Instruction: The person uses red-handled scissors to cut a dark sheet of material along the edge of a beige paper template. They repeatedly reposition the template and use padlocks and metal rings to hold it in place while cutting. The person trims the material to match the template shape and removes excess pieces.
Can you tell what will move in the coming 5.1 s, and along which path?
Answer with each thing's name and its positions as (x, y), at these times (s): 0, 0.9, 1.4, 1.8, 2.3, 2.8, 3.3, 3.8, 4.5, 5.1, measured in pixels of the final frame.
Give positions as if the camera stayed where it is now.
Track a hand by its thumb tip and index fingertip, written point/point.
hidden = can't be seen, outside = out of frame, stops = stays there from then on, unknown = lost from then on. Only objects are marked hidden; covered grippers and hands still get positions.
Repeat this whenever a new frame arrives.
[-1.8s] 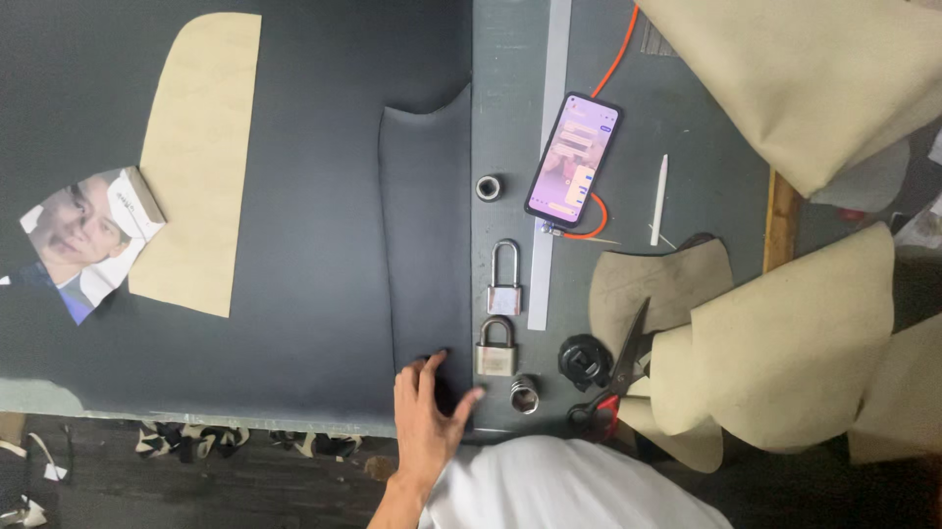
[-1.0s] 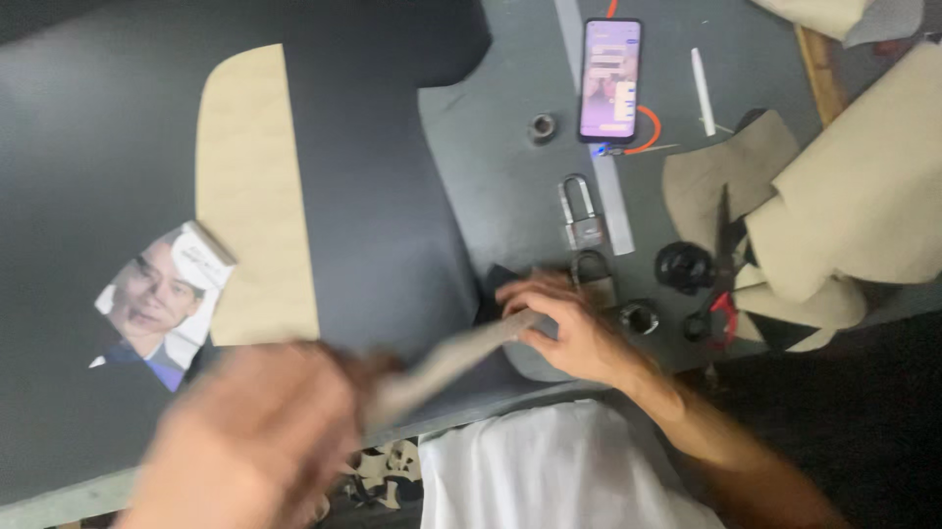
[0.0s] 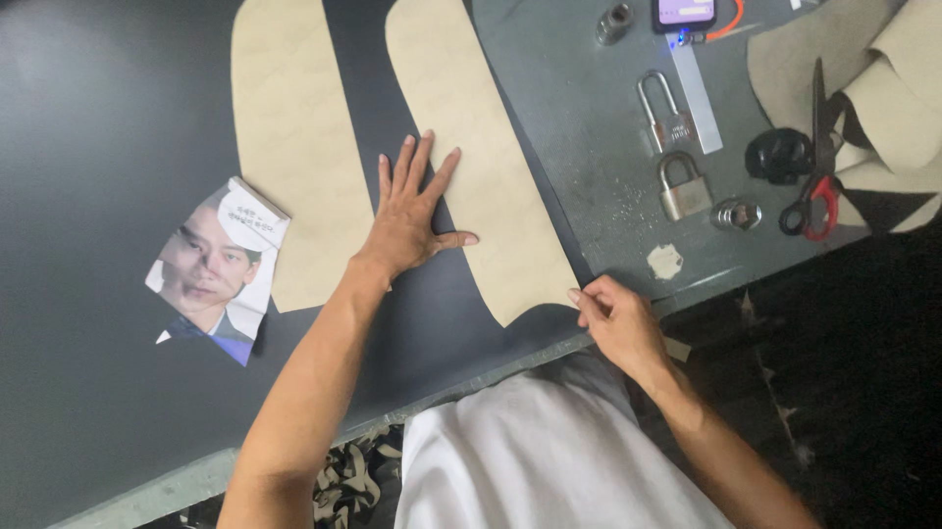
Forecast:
short-shackle padlock: (684, 191) (676, 184) (653, 186) (528, 244) (547, 254) stops
long-shackle padlock: (667, 121) (667, 121) (667, 121) (667, 121) (615, 115) (499, 136) stops
shiny metal socket ring: (736, 215) (736, 215) (736, 215) (736, 215) (736, 215) (736, 215) (560, 115) (447, 45) stops
left hand: (476, 249)/(457, 150) (485, 255)/(460, 155) (486, 254)/(454, 150) (486, 253)/(453, 151) (484, 238)/(440, 145) (479, 227)/(431, 143) (458, 183)/(426, 136) (468, 177)/(447, 135) (554, 145)/(524, 103) (560, 146)/(529, 108)
right hand: (573, 295)/(583, 301) (660, 210)/(684, 176) (626, 205)/(645, 180) (532, 236)/(547, 216) (598, 138)/(610, 110) (603, 170)/(626, 134) (543, 130)/(559, 99) (497, 101)/(491, 40) (827, 53)/(842, 7) (871, 65)/(853, 40)

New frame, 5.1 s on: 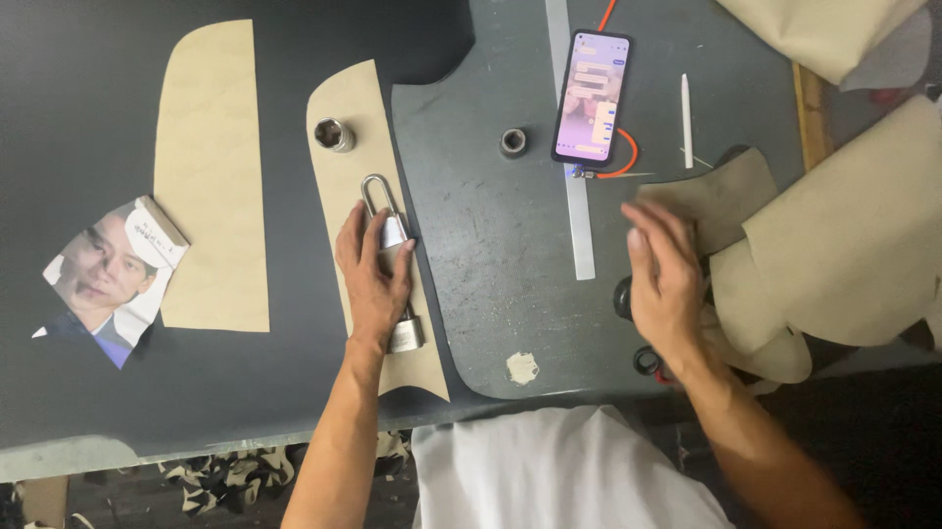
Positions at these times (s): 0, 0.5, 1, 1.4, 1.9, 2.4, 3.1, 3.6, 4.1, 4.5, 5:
red-handled scissors: (651, 361) (691, 316) (690, 320) (684, 326) (685, 357) (541, 471) (483, 470) (478, 467) (483, 463) (484, 458) (479, 449)
left hand: (412, 248)/(386, 214) (411, 244)/(388, 215) (404, 241)/(382, 213) (410, 253)/(380, 223) (458, 358)/(447, 317) (441, 380)/(426, 335) (437, 396)/(421, 323) stops
right hand: (634, 239)/(628, 214) (690, 351)/(686, 337) (664, 366)/(688, 332) (660, 368)/(691, 336) (678, 400)/(711, 354) (527, 513)/(531, 479) (473, 510)/(482, 485) (465, 509)/(482, 485) (474, 502)/(487, 485) (470, 508)/(487, 487) (467, 492)/(482, 470)

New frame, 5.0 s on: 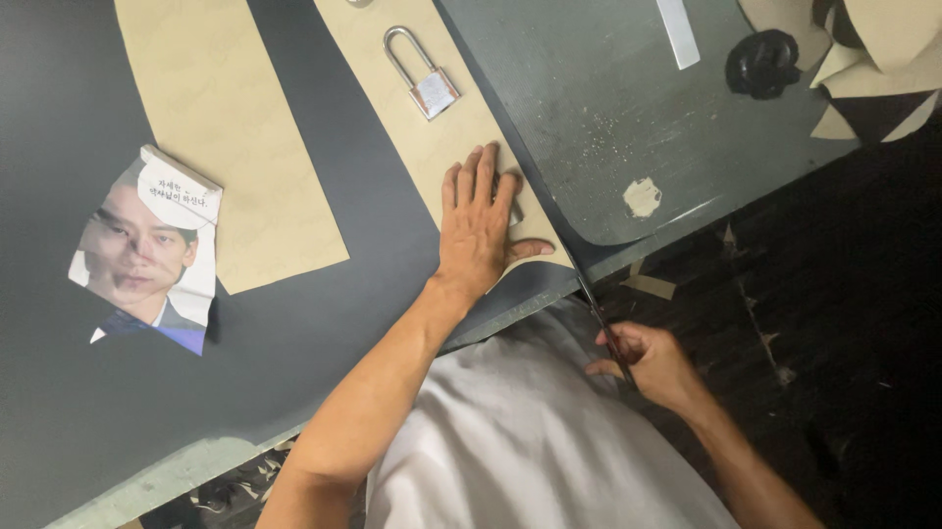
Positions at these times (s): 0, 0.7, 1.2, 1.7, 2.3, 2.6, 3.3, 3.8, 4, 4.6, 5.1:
red-handled scissors: (601, 316) (591, 296) (590, 278) (588, 265) (574, 234) (574, 230) (556, 203) (552, 194) (551, 183) (537, 158) (524, 143)
left hand: (549, 257)/(513, 176) (516, 272)/(517, 197) (521, 268)/(520, 201) (518, 264)/(519, 202) (518, 259)/(518, 200) (518, 257)/(519, 195) (468, 159)/(469, 50) (473, 163)/(465, 68) (474, 163)/(465, 68) (472, 158)/(459, 65) (423, 29)/outside
right hand: (592, 370)/(600, 346) (580, 352)/(591, 327) (575, 334)/(587, 311) (566, 314)/(582, 298) (556, 289)/(565, 273) (554, 283)/(562, 267) (543, 267)/(559, 256) (538, 247)/(552, 233) (538, 242)/(547, 229) (520, 215)/(533, 205) (507, 199)/(520, 189)

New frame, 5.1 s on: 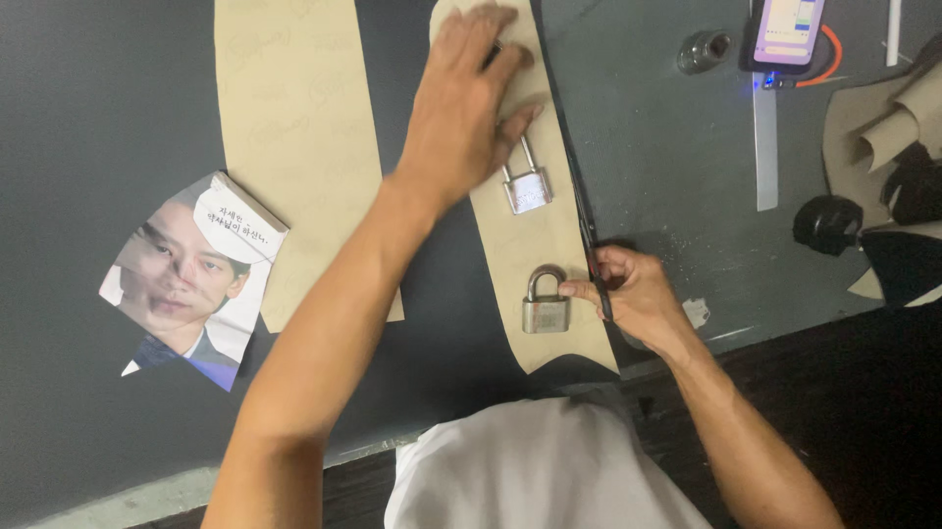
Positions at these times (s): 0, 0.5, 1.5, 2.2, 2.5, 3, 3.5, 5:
red-handled scissors: (590, 235) (583, 205) (567, 158) (564, 127) (558, 101) (557, 76) (603, 223) (658, 373)
left hand: (530, 118)/(522, 66) (528, 96)/(514, 12) (511, 115)/outside (512, 115)/outside (510, 118)/outside (512, 116)/outside (508, 112)/outside (571, 377)/(569, 364)
right hand: (563, 287)/(575, 275) (556, 259)/(567, 250) (537, 208)/(550, 196) (532, 176)/(544, 165) (528, 154)/(540, 144) (525, 127)/(536, 115) (588, 269)/(597, 268) (699, 437)/(684, 405)

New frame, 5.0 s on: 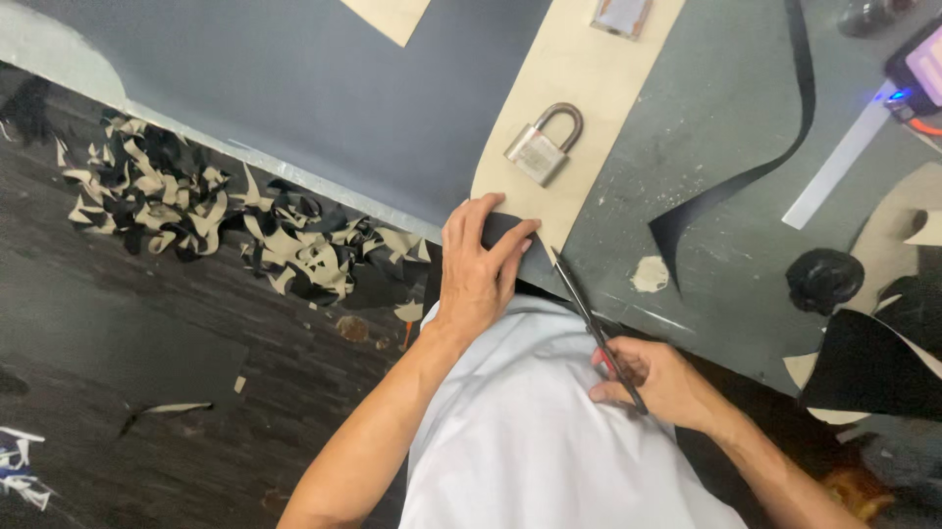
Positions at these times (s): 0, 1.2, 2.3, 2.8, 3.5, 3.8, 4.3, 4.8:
red-handled scissors: (593, 323) (583, 324) (585, 301) (769, 289) outside outside outside outside
left hand: (524, 244)/(533, 222) (531, 257)/(523, 217) (530, 268)/(512, 218) (531, 268)/(512, 218) (523, 276)/(504, 227) (523, 275)/(505, 227) (520, 277)/(500, 228) (532, 287)/(503, 224)
right hand: (594, 396)/(596, 368) (573, 384)/(581, 361) (593, 372)/(611, 351) (742, 318)/(735, 280) (919, 140)/outside (927, 141)/outside (935, 145)/outside (914, 144)/outside

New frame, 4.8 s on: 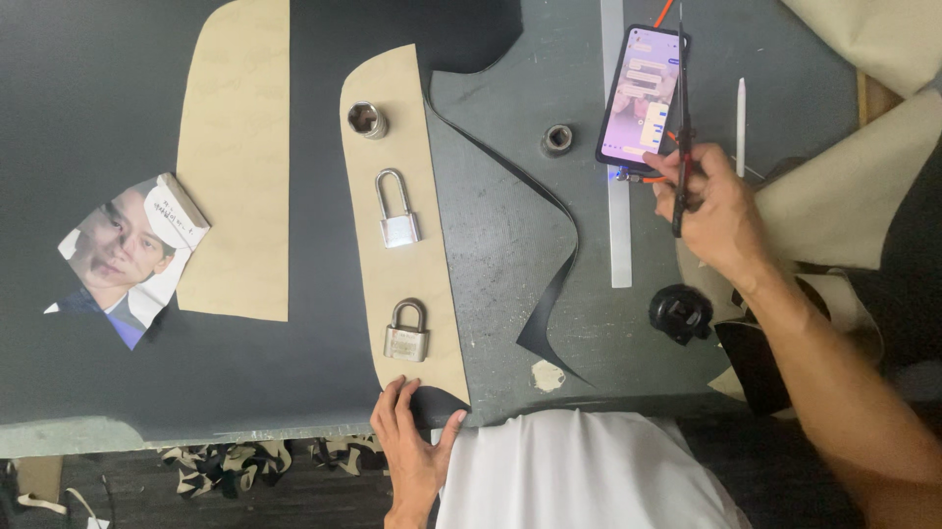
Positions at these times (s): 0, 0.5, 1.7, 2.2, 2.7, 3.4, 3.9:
red-handled scissors: (684, 135) (685, 158) (593, 287) (739, 54) (536, 367) (517, 382) (511, 379)
left hand: (462, 417)/(411, 383) (471, 419)/(417, 390) (435, 408)/(424, 402) (448, 411)/(432, 411) (436, 405)/(426, 400) (421, 397)/(395, 380) (428, 395)/(388, 374)
right hand: (658, 191)/(671, 166) (648, 226)/(658, 197) (582, 312)/(581, 292) (685, 122)/(698, 96) (570, 414)/(566, 395) (552, 435)/(545, 411) (542, 429)/(542, 406)

